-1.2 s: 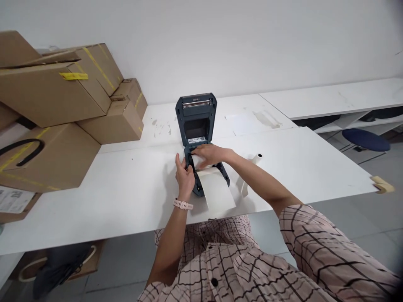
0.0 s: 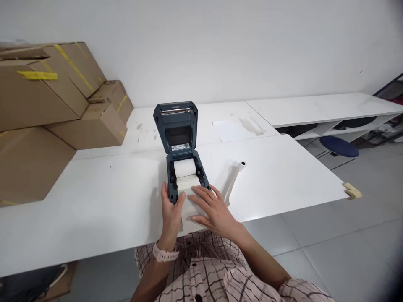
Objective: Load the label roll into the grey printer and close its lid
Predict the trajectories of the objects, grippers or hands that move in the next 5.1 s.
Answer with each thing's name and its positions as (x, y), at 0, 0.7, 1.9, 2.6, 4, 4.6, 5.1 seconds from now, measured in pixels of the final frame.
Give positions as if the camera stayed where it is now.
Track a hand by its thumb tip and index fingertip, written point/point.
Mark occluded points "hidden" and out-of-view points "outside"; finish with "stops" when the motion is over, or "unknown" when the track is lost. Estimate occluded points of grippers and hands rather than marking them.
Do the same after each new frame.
grey label printer with hinged lid: (181, 154) (185, 158) (188, 177) (189, 182) (188, 175) (182, 156) (181, 155)
left hand: (183, 190)/(164, 181) (186, 205)/(164, 192) (178, 190)/(172, 181) (175, 211)/(176, 211) (162, 194)/(160, 175) (174, 177)/(169, 169) (170, 177)/(169, 170)
right hand: (191, 221)/(188, 199) (203, 89)/(186, 98) (203, 188)/(205, 171) (197, 190)/(187, 182) (215, 186)/(209, 166) (184, 112)/(194, 93) (181, 174)/(173, 156)

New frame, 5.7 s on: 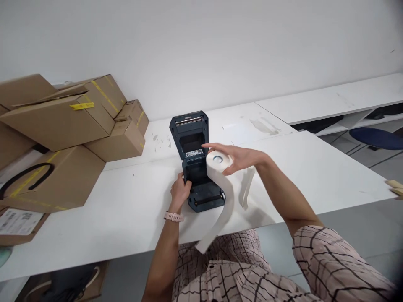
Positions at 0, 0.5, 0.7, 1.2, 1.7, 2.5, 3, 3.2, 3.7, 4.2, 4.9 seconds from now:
grey label printer with hinged lid: (196, 161) (195, 160) (196, 161) (196, 160) (196, 160) (195, 160) (195, 160) (195, 160) (195, 161) (203, 180) (204, 179)
large wide white label roll: (218, 163) (229, 156) stops
small narrow white label roll: (257, 167) (257, 167) (257, 167) (234, 160) (202, 178) stops
left hand: (187, 181)/(185, 174) (186, 181)/(185, 174) (187, 181)/(185, 174) (187, 181)/(185, 173) (190, 182)/(187, 174) (195, 179)/(188, 171) (195, 178)/(187, 171) (195, 178)/(188, 170) (190, 192)/(187, 185) (186, 186)/(178, 179) (195, 205)/(189, 200)
right hand: (222, 176)/(202, 147) (230, 163)/(223, 142) (254, 162)/(245, 142) (236, 168)/(223, 162) (200, 181)/(194, 175) (207, 201)/(201, 199) (207, 202)/(200, 200) (207, 203)/(199, 200) (215, 110)/(206, 106) (220, 183)/(217, 173) (217, 187)/(221, 171)

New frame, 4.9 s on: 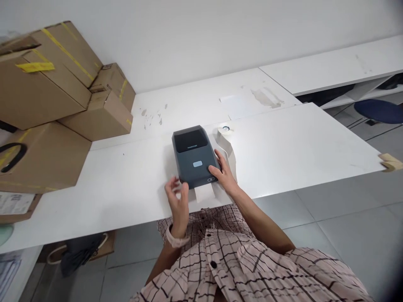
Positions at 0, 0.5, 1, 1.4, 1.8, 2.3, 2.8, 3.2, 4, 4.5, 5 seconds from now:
grey label printer with hinged lid: (196, 157) (195, 159) (194, 158) (189, 142) (187, 136) stops
large wide white label roll: (225, 134) (225, 134) (225, 134) (225, 134) (225, 134) (225, 134) (225, 134) (225, 134) (220, 121) (194, 147) (192, 152)
small narrow white label roll: (193, 155) (193, 155) (193, 155) (193, 155) (193, 155) (193, 157) (289, 154) (241, 140) stops
left hand: (185, 183)/(180, 179) (201, 194)/(200, 208) (176, 179)/(172, 165) (173, 151)/(165, 141) (184, 156)/(177, 151) (179, 159)/(181, 150) (180, 159)/(177, 148) (180, 158)/(175, 149) (180, 158)/(182, 149) stops
right hand: (208, 165)/(214, 148) (207, 170)/(212, 148) (213, 170)/(213, 150) (201, 115)/(206, 91) (191, 111)/(187, 101) (195, 158)/(185, 160) (289, 163)/(281, 156) (243, 148)/(238, 140) (218, 127)/(209, 114) (187, 161)/(180, 148) (197, 191)/(189, 173)

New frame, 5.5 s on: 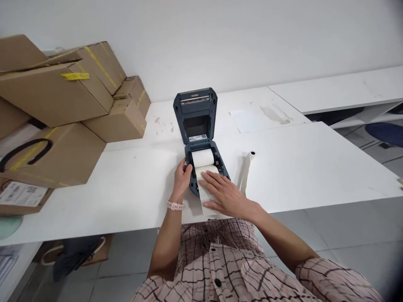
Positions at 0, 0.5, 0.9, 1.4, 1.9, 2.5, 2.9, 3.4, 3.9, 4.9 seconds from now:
grey label printer with hinged lid: (200, 144) (201, 145) (206, 161) (206, 165) (207, 165) (208, 166) (206, 164) (210, 164) (200, 146) (200, 146)
large wide white label roll: (203, 159) (203, 158) (203, 158) (203, 158) (203, 158) (203, 158) (203, 158) (203, 158) (203, 158) (216, 149)
left hand: (192, 164)/(186, 158) (206, 189)/(187, 175) (188, 182)/(175, 170) (198, 179)/(192, 170) (196, 186)/(188, 177) (209, 203)/(208, 218) (192, 186)/(183, 173) (188, 183)/(183, 165) (193, 165)/(186, 158) (191, 168)/(192, 161)
right hand: (204, 206)/(198, 182) (221, 75)/(207, 77) (227, 159)/(216, 146) (221, 178)/(226, 160) (222, 178)/(229, 161) (223, 180)/(222, 162) (211, 187)/(205, 177) (230, 181)/(231, 156) (207, 96)/(209, 77) (225, 162)/(204, 141)

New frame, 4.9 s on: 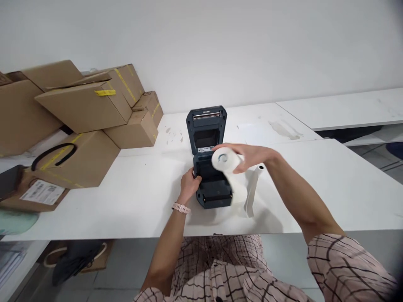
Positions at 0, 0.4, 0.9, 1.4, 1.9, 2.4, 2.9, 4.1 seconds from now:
large wide white label roll: (225, 160) (244, 148) (238, 154) stops
small narrow white label roll: (259, 169) (259, 169) (259, 169) (219, 168) (211, 177) stops
left hand: (198, 177)/(199, 171) (199, 177)/(199, 169) (199, 177)/(199, 169) (199, 177)/(200, 171) (199, 176)/(197, 168) (206, 173)/(200, 163) stops
right hand: (233, 174)/(213, 152) (242, 156)/(240, 140) (266, 165)/(256, 152) (225, 173)/(216, 170) (212, 180)/(207, 178) (213, 198)/(207, 194) (214, 200)/(207, 195) (215, 203)/(209, 197)

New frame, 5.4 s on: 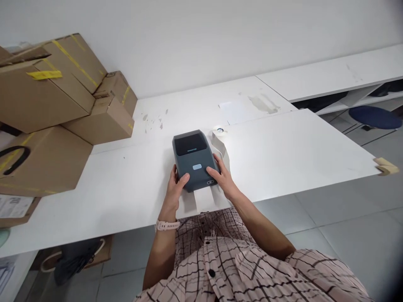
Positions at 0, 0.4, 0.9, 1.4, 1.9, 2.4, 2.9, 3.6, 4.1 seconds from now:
grey label printer with hinged lid: (195, 160) (195, 160) (195, 162) (195, 161) (192, 148) (187, 140) stops
small narrow white label roll: hidden hidden hidden hidden (194, 161) (194, 161) (193, 160) (246, 148) (242, 149)
left hand: (189, 172)/(181, 161) (183, 182)/(178, 176) (210, 206)/(207, 215) (179, 183)/(176, 170) (177, 165)/(170, 158) (185, 159)/(178, 156) (179, 163)/(182, 158) (181, 162)/(181, 155) (181, 162)/(183, 158)
right hand: (208, 167)/(213, 151) (208, 167)/(214, 151) (207, 171)/(206, 156) (207, 179)/(207, 158) (202, 121)/(205, 96) (192, 120)/(183, 114) (193, 158)/(189, 160) (247, 153)/(242, 149) (227, 141)/(216, 128)

